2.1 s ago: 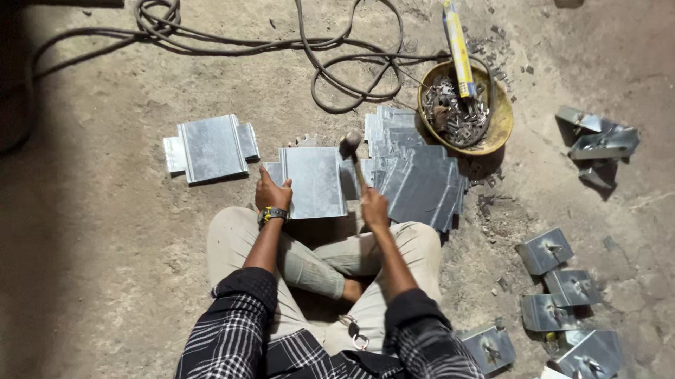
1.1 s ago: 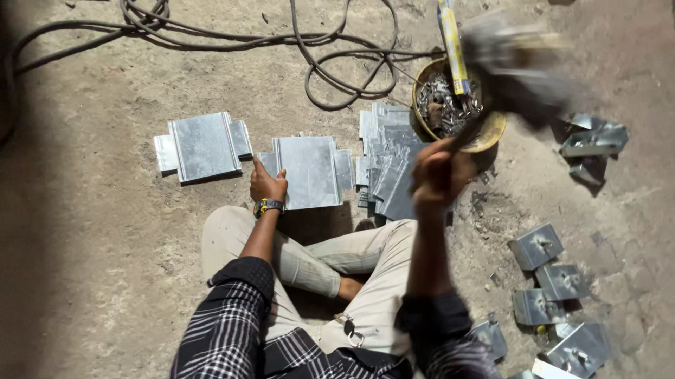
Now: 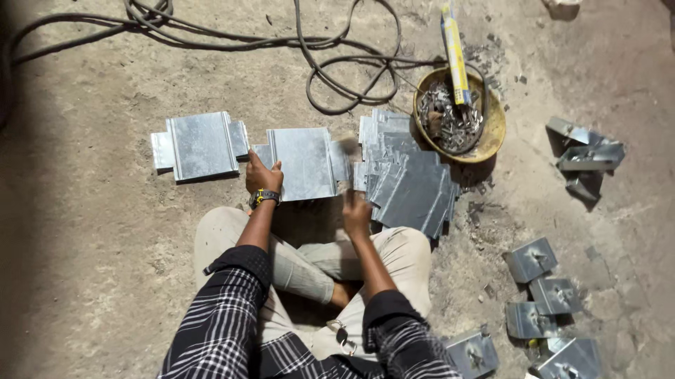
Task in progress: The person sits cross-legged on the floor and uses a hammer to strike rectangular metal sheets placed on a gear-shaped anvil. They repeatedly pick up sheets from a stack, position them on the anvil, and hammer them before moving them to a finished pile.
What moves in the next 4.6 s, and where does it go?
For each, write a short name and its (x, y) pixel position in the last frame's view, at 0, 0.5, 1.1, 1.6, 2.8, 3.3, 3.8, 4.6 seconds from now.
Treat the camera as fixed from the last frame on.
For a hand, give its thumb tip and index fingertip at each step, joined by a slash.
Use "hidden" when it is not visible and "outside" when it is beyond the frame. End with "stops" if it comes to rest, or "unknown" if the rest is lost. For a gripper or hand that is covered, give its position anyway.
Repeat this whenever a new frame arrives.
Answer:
wooden-handled hammer: (350, 168) (606, 206) (543, 137) (375, 149) (348, 178) (565, 239) (453, 160) (379, 179)
galvanized metal sheet with side tabs: (303, 163) (303, 160) (300, 154) (300, 149) stops
left hand: (279, 162)/(249, 148) (280, 159)/(250, 143) (277, 155)/(247, 141) (276, 149)/(244, 136) (275, 147)/(244, 135) (278, 146)/(247, 132) (275, 146)/(245, 133) (274, 149)/(243, 136)
right hand: (349, 180)/(349, 183) (514, 197)/(493, 174) (452, 198)/(438, 174) (373, 180)/(368, 191) (360, 198)/(355, 198) (448, 202)/(436, 194) (416, 197)/(406, 205) (372, 201)/(366, 208)

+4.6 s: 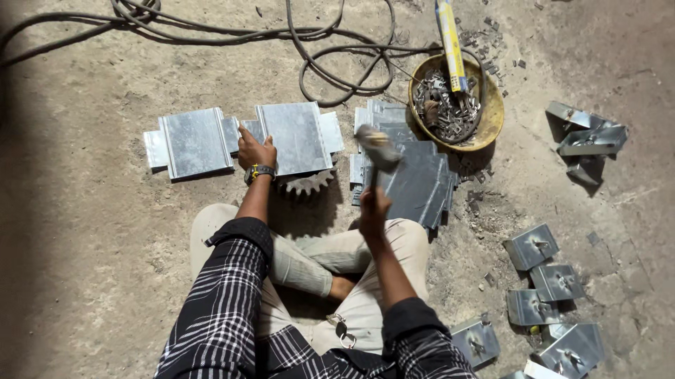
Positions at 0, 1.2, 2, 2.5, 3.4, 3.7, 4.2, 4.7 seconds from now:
wooden-handled hammer: (376, 168) (337, 158) (373, 135) (368, 132) (354, 128) (400, 123) (358, 153) (337, 166)
galvanized metal sheet with side tabs: (293, 138) (293, 150) (299, 163) (299, 167) (290, 168) (279, 157) stops
left hand: (270, 139)/(237, 126) (271, 152)/(240, 138) (273, 162)/(243, 144) (273, 168)/(243, 150) (264, 167)/(234, 150) (253, 156)/(220, 137) stops
right hand: (368, 191)/(363, 198) (347, 177)/(348, 184) (375, 171)/(367, 181) (370, 167)/(366, 177) (361, 169)/(355, 176) (385, 161)/(378, 168) (353, 179)/(354, 182) (349, 188)/(351, 192)

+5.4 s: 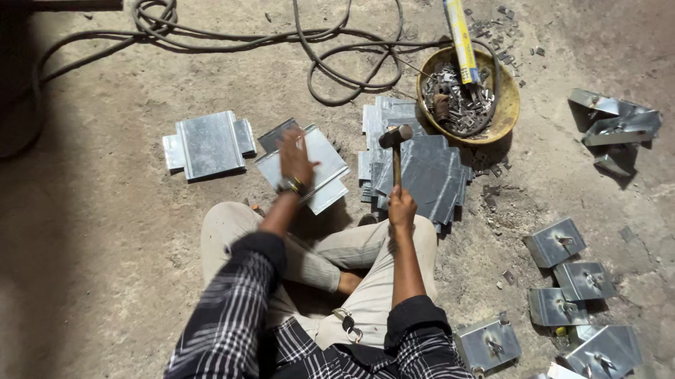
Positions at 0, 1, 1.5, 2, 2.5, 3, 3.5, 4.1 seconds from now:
wooden-handled hammer: (397, 158) (560, 127) (373, 137) (419, 154) (569, 118) (360, 128) (376, 154) (567, 163)
galvanized metal sheet with side tabs: (304, 166) (316, 181) (314, 182) (312, 179) (313, 177) (311, 175) (311, 173) (308, 159)
left hand: (320, 161)/(297, 129) (291, 185)/(270, 179) (288, 182)/(264, 175) (286, 182)/(264, 177) (286, 178)/(265, 175) (284, 176)/(263, 172) (283, 174)/(264, 170) (280, 163)/(261, 158)
right hand: (397, 188)/(391, 197) (461, 159)/(441, 153) (374, 167)/(369, 180) (369, 164)/(367, 164) (456, 153)/(444, 143) (369, 162)/(367, 171) (356, 172)/(356, 171) (431, 155)/(423, 141)

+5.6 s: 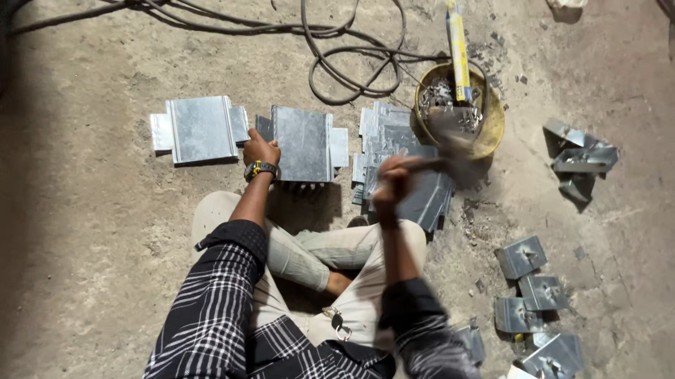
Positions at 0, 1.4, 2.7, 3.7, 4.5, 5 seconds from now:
wooden-handled hammer: (435, 163) (562, 202) (459, 136) (364, 163) (364, 154) (347, 165)
galvanized metal sheet with side tabs: (302, 144) (298, 124) (303, 124) (304, 128) (302, 133) (302, 138)
left hand: (274, 142)/(255, 135) (271, 128)/(253, 123) (275, 125)/(259, 121) (277, 129)/(259, 125) (277, 135)/(259, 129) (276, 139)/(259, 131)
right hand: (384, 172)/(377, 165) (449, 174)/(440, 161) (435, 174)/(413, 172) (356, 177)/(355, 185) (364, 183)/(363, 200) (353, 181)/(354, 192)

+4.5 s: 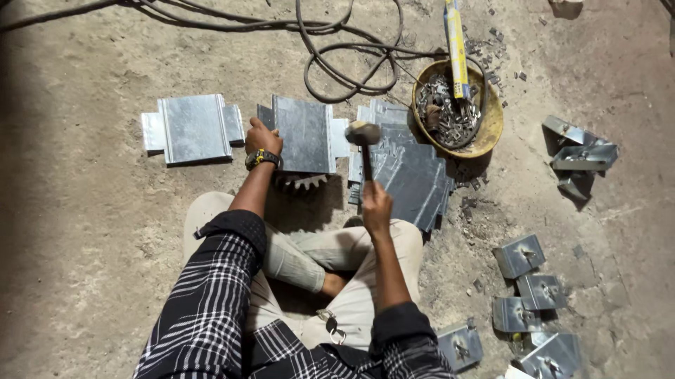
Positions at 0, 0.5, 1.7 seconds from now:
wooden-handled hammer: (366, 156) (349, 166) (350, 153)
galvanized metal sheet with side tabs: (303, 134) (303, 139) (302, 147)
right hand: (366, 185)/(364, 201) (354, 183)/(355, 193) (355, 174)/(354, 187)

